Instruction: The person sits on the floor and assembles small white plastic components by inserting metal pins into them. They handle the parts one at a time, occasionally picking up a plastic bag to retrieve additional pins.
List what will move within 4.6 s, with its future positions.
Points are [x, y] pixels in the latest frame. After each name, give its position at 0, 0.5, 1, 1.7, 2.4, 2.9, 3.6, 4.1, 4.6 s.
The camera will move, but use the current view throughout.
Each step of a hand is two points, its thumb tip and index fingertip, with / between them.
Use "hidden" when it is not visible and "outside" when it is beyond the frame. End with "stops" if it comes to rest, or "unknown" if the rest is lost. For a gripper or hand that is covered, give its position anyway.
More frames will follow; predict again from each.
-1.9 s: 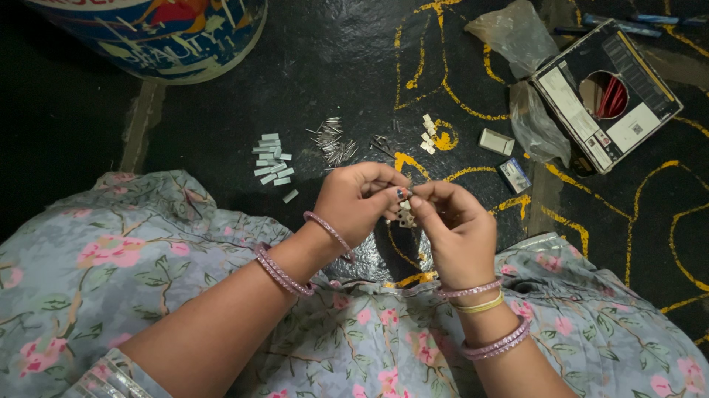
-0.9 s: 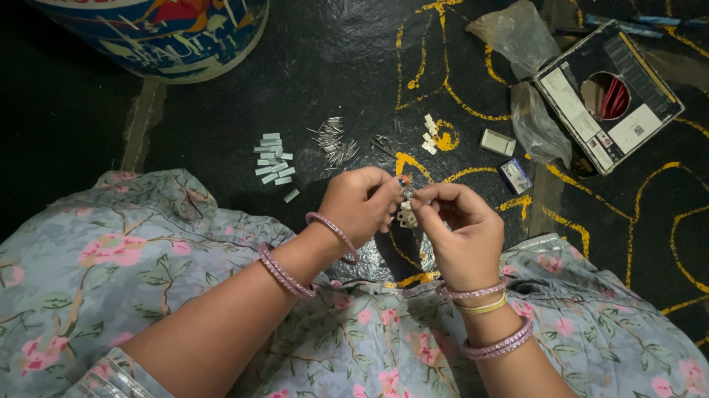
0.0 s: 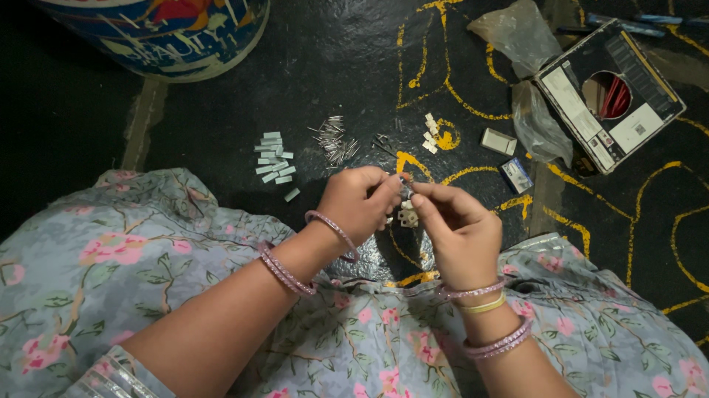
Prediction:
left hand: [399, 179]/[399, 198] [401, 176]/[397, 197] [401, 175]/[397, 194] [384, 160]/[383, 180] [372, 156]/[374, 146] [350, 137]/[354, 134] [353, 135]/[355, 131] [355, 139]/[357, 133] [362, 146]/[365, 138]
right hand: [419, 201]/[418, 190] [419, 200]/[419, 191] [429, 195]/[428, 186] [480, 175]/[479, 167] [485, 179]/[491, 169] [470, 178]/[468, 172] [400, 151]/[407, 150] [419, 157]/[426, 152] [487, 178]/[495, 171]

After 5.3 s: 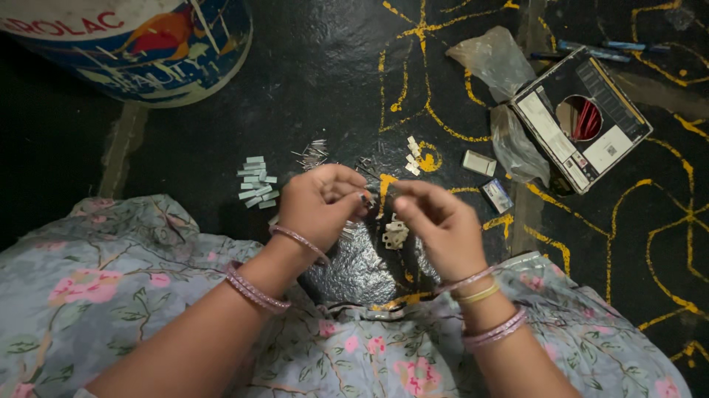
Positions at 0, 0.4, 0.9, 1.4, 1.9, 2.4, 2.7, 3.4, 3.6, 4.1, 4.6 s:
small clear plastic bag: [516, 149] [516, 149] [516, 149] [516, 149] [516, 149] [516, 149] [516, 149] [506, 148] [520, 137] [427, 191] [412, 196]
left hand: [362, 195]/[362, 185] [369, 206]/[371, 197] [334, 167]/[333, 157] [298, 137]/[282, 120] [300, 133]/[286, 121] [308, 138]/[295, 126] [313, 146]/[305, 136] [320, 150]/[316, 141] [320, 149]/[316, 142] [353, 176]/[351, 146] [364, 188]/[363, 176]
right hand: [399, 205]/[396, 189] [383, 215]/[382, 209] [415, 201]/[414, 195] [410, 193]/[411, 191] [382, 162]/[389, 159] [527, 185]/[536, 177] [527, 197]/[534, 184] [513, 182]/[515, 165] [531, 167]/[535, 155] [469, 193]/[468, 184] [461, 189]/[462, 180]

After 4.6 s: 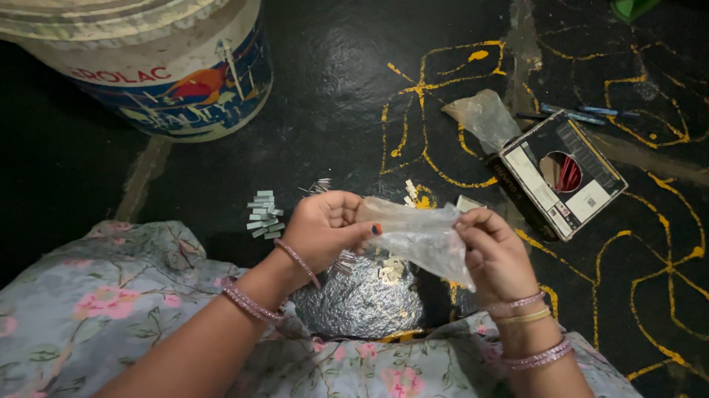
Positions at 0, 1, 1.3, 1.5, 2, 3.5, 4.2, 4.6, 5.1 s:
small clear plastic bag: [419, 237] [385, 270] [389, 269] [392, 245] [396, 258] [403, 229] [384, 226] [375, 230] [324, 241]
left hand: [375, 227]/[373, 215] [388, 253]/[392, 244] [376, 247]/[361, 238] [363, 223]/[348, 214] [379, 240]/[380, 234] [352, 195]/[359, 195] [368, 234]/[369, 212] [349, 227]/[359, 208] [299, 236]/[302, 219]
right hand: [463, 230]/[464, 222] [414, 244]/[405, 231] [430, 238]/[430, 231] [440, 232]/[442, 226] [436, 231]/[434, 225] [447, 223]/[449, 213] [420, 229]/[428, 205] [398, 236]/[400, 226] [405, 260]/[411, 245]

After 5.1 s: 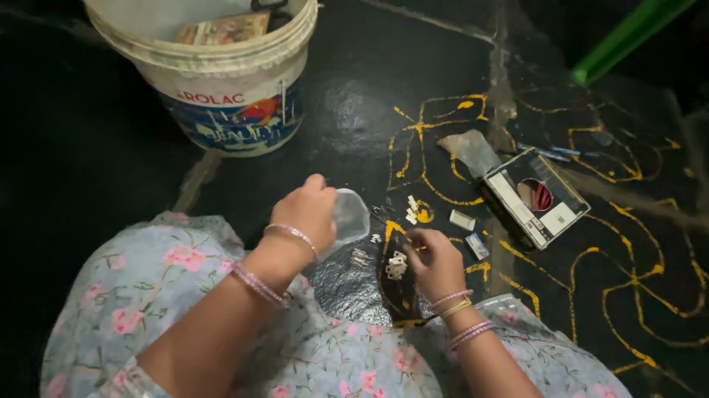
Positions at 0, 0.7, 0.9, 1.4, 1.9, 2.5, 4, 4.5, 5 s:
small clear plastic bag: [347, 219] [343, 237] [345, 239] [341, 224] [336, 231] stops
left hand: [327, 217]/[330, 205] [326, 244]/[328, 226] [327, 240]/[330, 225] [322, 234]/[326, 218] [325, 239]/[332, 222] [324, 242]/[330, 227] [321, 249]/[328, 233] stops
right hand: [407, 247]/[412, 235] [366, 264]/[368, 259] [361, 264]/[367, 259] [360, 263]/[366, 260] [363, 262]/[368, 258] [365, 258]/[370, 256] [366, 260]/[367, 251] [366, 258]/[367, 254] [357, 251]/[361, 248]

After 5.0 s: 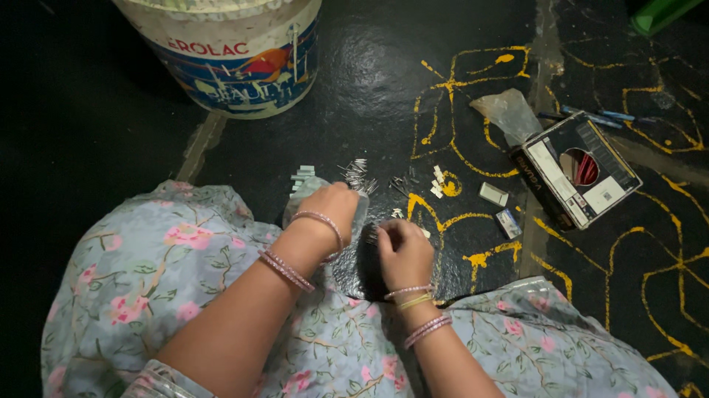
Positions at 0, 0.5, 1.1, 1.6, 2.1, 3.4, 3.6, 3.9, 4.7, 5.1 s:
left hand: [341, 227]/[349, 207] [337, 229]/[347, 212] [338, 229]/[347, 210] [339, 226]/[347, 208] [337, 229]/[348, 208] [339, 230]/[348, 210] [344, 234]/[348, 209] [338, 232]/[346, 210] [334, 223]/[337, 191] [327, 223]/[329, 195]
right hand: [378, 231]/[381, 229] [384, 242]/[386, 235] [383, 241]/[388, 238] [387, 233]/[391, 232] [384, 236]/[383, 230] [394, 227]/[395, 225] [372, 229]/[373, 227] [378, 225]/[378, 217] [354, 241]/[349, 224] [365, 236]/[365, 215]

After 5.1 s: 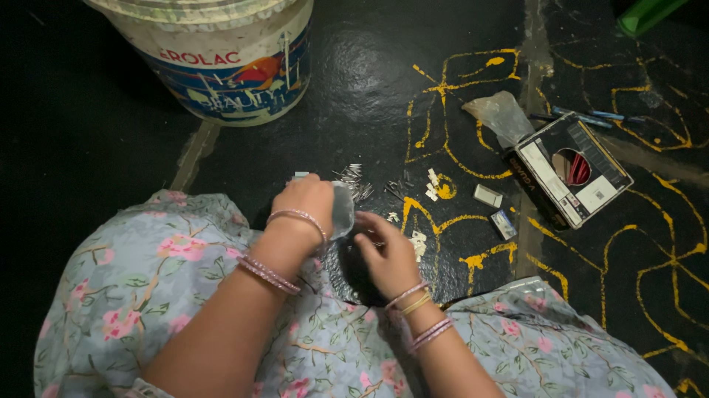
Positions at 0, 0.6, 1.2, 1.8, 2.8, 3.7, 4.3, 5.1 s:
left hand: [321, 227]/[323, 199] [327, 233]/[331, 212] [325, 230]/[330, 213] [333, 235]/[330, 212] [326, 230]/[331, 212] [333, 240]/[330, 214] [326, 231]/[331, 212] [327, 232]/[332, 211]
right hand: [359, 240]/[359, 218] [373, 251]/[371, 246] [380, 244]/[378, 239] [360, 232]/[359, 224] [385, 242]/[386, 239] [355, 232]/[355, 226] [387, 246]/[389, 241] [391, 226]/[395, 227]

